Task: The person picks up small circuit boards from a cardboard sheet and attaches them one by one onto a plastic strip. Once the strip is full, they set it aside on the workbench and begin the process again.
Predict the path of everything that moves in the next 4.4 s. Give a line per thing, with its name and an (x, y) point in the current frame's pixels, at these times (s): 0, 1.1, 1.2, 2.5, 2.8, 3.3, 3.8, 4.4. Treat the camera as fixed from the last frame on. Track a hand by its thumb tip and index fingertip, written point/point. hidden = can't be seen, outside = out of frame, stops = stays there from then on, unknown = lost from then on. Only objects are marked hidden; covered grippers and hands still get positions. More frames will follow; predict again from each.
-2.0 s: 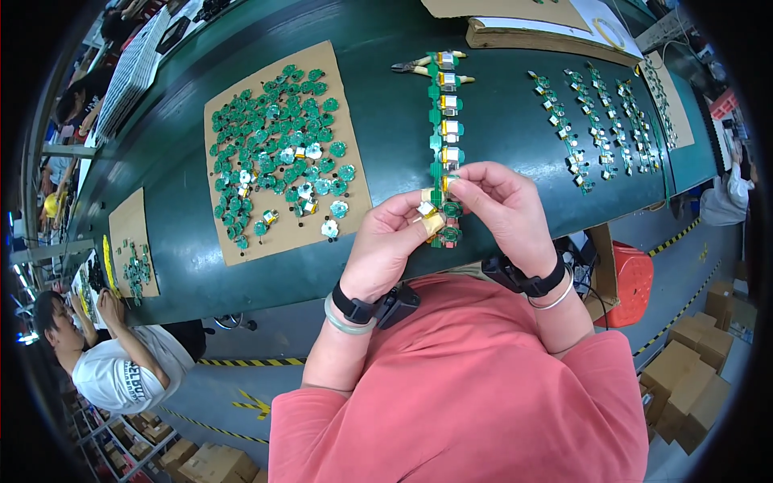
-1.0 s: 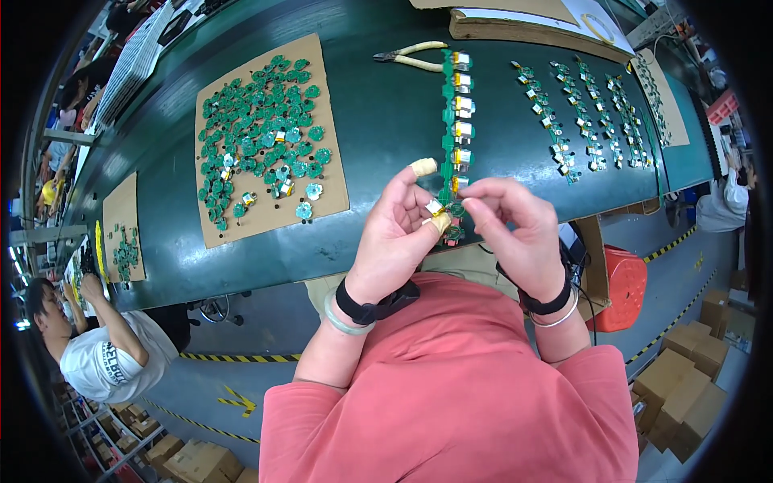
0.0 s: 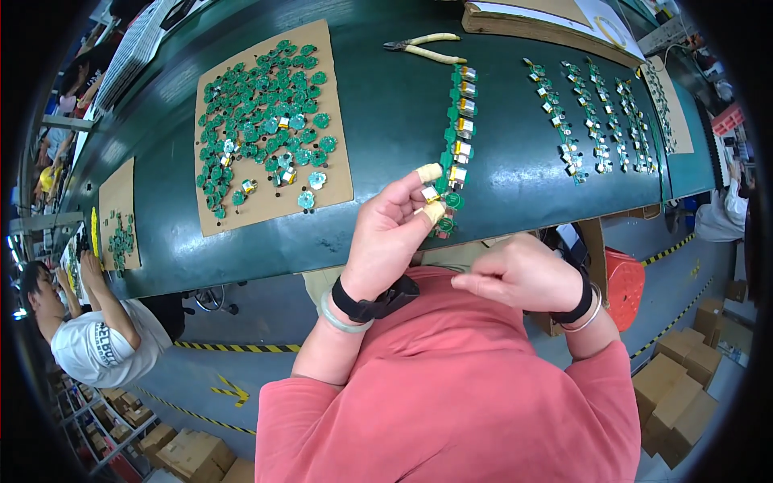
green circuit board strip: (457, 150) (449, 146) (448, 147) (441, 144) (444, 159) (434, 157) (416, 169) (402, 103)
small white paper scrap: hidden hidden hidden (453, 190) (449, 192) (461, 146) outside outside
left hand: (441, 211)/(437, 163) (441, 213)/(445, 185) (439, 212)/(444, 186) (434, 215)/(439, 194) (437, 214)/(435, 194) (419, 211)/(418, 192) (397, 214)/(406, 182) (421, 186)/(423, 147)
right hand: (473, 284)/(483, 275) (460, 201)/(457, 180) (459, 201)/(457, 180) (465, 198)/(466, 195) (465, 200)/(466, 195) (479, 152)/(481, 146) outside (492, 161)/(488, 142)

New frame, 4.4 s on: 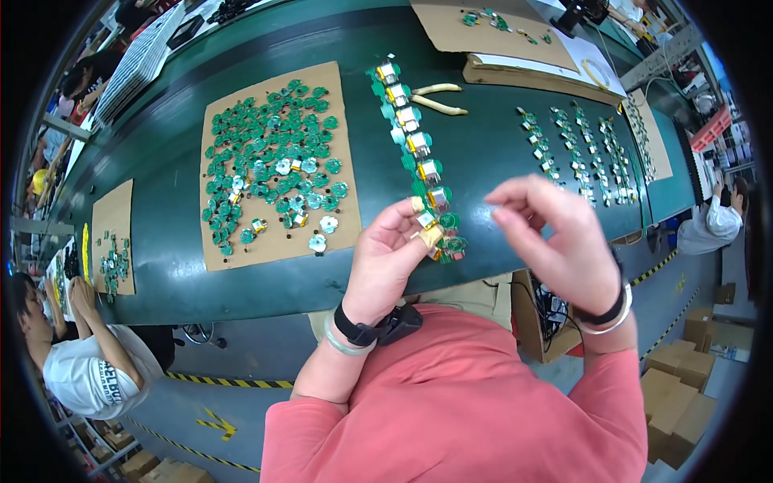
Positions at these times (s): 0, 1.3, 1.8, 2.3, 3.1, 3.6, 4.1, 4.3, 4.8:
green circuit board strip: (418, 157) (461, 188) (465, 200) (470, 204) (467, 197) (453, 180) (457, 179) (454, 189) (447, 205)
left hand: (433, 234)/(436, 198) (457, 259)/(459, 223) (459, 262)/(461, 232) (462, 272)/(471, 236) (460, 264)/(464, 224) (461, 255)/(457, 211) (457, 260)/(457, 216) (455, 258)/(455, 216) (448, 273)/(450, 242)
right hand: (501, 214)/(498, 198) (475, 255)/(477, 245) (477, 263)/(478, 251) (481, 245)/(477, 240) (485, 241)/(477, 242) (478, 261)/(486, 242) (475, 257)/(478, 247) (476, 261)/(477, 252) (463, 270)/(465, 270)

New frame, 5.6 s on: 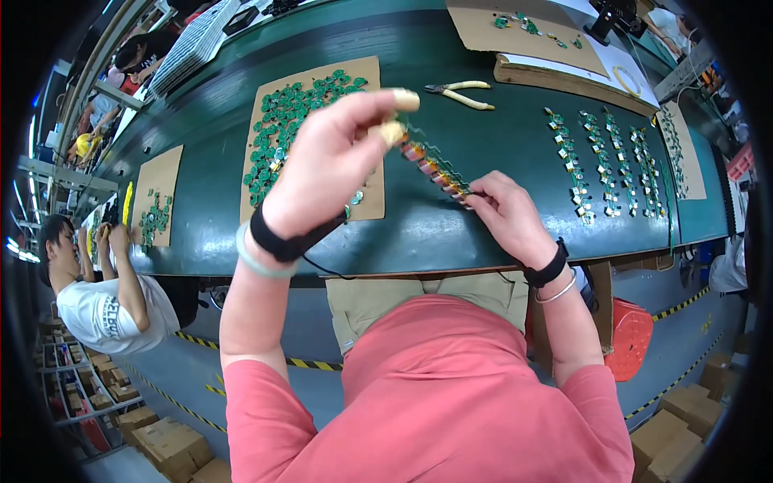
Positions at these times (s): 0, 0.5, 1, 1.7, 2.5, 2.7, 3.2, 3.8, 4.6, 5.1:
green circuit board strip: (432, 167) (440, 162) (424, 174) (425, 180) (407, 216) (420, 241) (426, 259) (440, 253) (451, 250) (455, 245)
bunch of small round circuit boards: hidden (437, 119) (420, 132) (410, 140) (383, 179) (407, 205) (412, 220) (281, 159) (293, 199) (286, 194)
left hand: (394, 132)/(404, 103) (438, 181)/(441, 172) (414, 181)/(424, 180) (284, 166)/(279, 166) (371, 153)/(386, 152) (398, 178)/(410, 176) (408, 194)/(420, 196) (290, 174)/(287, 175) (296, 223)/(283, 197) (289, 211)/(275, 193)
right hand: (473, 195)/(473, 187) (448, 207)/(443, 202) (437, 209)/(430, 209) (434, 210)/(430, 211) (429, 251)/(425, 245) (439, 219)/(429, 218) (433, 220)/(425, 222) (454, 214)/(447, 216) (463, 211)/(457, 216) (470, 208)/(463, 211)

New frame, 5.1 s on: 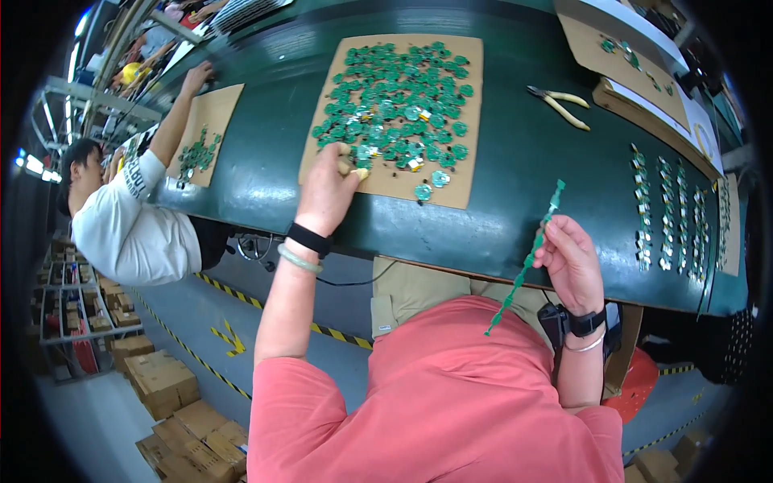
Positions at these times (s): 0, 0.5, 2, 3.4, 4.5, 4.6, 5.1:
green circuit board strip: (530, 258) (533, 253) (546, 217) (568, 226) (582, 219) stops
green circuit board strip: (643, 206) (643, 206) (643, 206) (643, 226) (564, 260) (560, 266) (568, 279)
left hand: (360, 176)/(348, 153) (421, 203)/(425, 186) (542, 243)/(544, 227) (572, 246)/(563, 205) (571, 226)/(576, 208) (571, 228)/(577, 211) (576, 237)/(583, 223)
right hand: (554, 226)/(547, 226) (556, 218)/(550, 220) (561, 184)/(558, 187) (657, 171)/(656, 168) (602, 226)/(596, 222) (607, 229)/(597, 226) (611, 230)/(598, 229)

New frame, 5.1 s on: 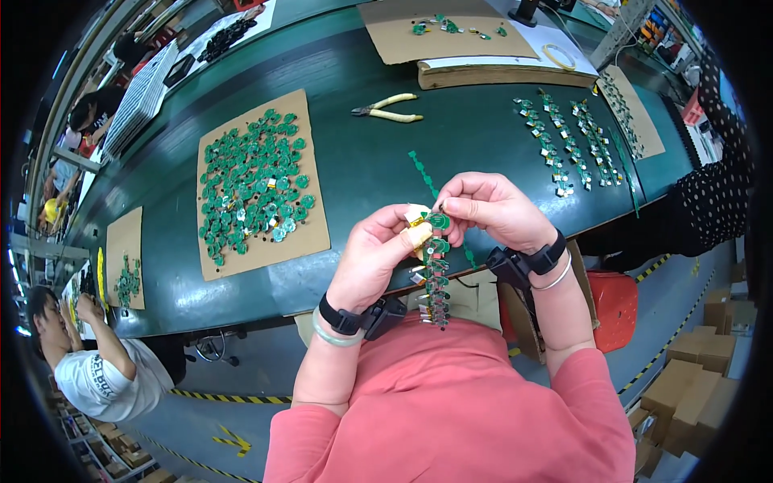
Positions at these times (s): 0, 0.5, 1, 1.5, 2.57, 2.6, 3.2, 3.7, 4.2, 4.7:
green circuit board strip: (435, 266) (426, 263) (419, 261) (423, 264) (434, 260) (433, 260) (422, 257) (431, 272) (432, 247) (423, 255)
left hand: (418, 226)/(425, 209) (420, 224)/(422, 210) (412, 225)/(414, 206) (417, 230)/(421, 211) (425, 240)/(433, 215) (427, 245)/(436, 222) (421, 233)/(423, 215) (421, 234)/(433, 221) (430, 236)/(420, 207) (419, 233)/(420, 211)
right hand: (450, 201)/(439, 207) (442, 199)/(438, 192) (435, 225)/(436, 210) (434, 219)/(435, 212) (446, 216)/(443, 215) (446, 215)/(444, 214) (446, 224)/(449, 218) (446, 212)/(439, 214) (430, 238)/(433, 222) (441, 232)/(443, 220)

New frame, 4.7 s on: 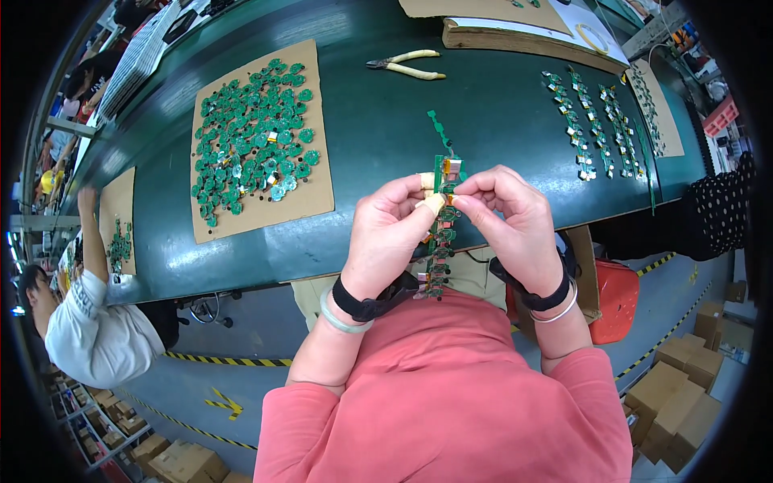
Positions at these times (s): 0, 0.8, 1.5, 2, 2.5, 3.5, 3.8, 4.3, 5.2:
green circuit board strip: (443, 227) (449, 233) (452, 217) (450, 218) (451, 217) (456, 222) (459, 209) (454, 206) (450, 200)
left hand: (437, 201)/(440, 176) (437, 197)/(449, 178) (442, 206)/(449, 188) (440, 208)/(448, 192) (441, 210)/(448, 188) (446, 204)/(456, 186) (451, 217)/(461, 196) (443, 212)/(452, 193) (446, 211)/(440, 173)
right hand: (463, 202)/(466, 189) (464, 202)/(461, 195) (472, 196)/(470, 185) (472, 195)/(471, 184) (467, 211)/(474, 197) (470, 209)/(470, 197) (473, 197)/(476, 187) (474, 204)/(473, 195) (454, 217)/(461, 203)

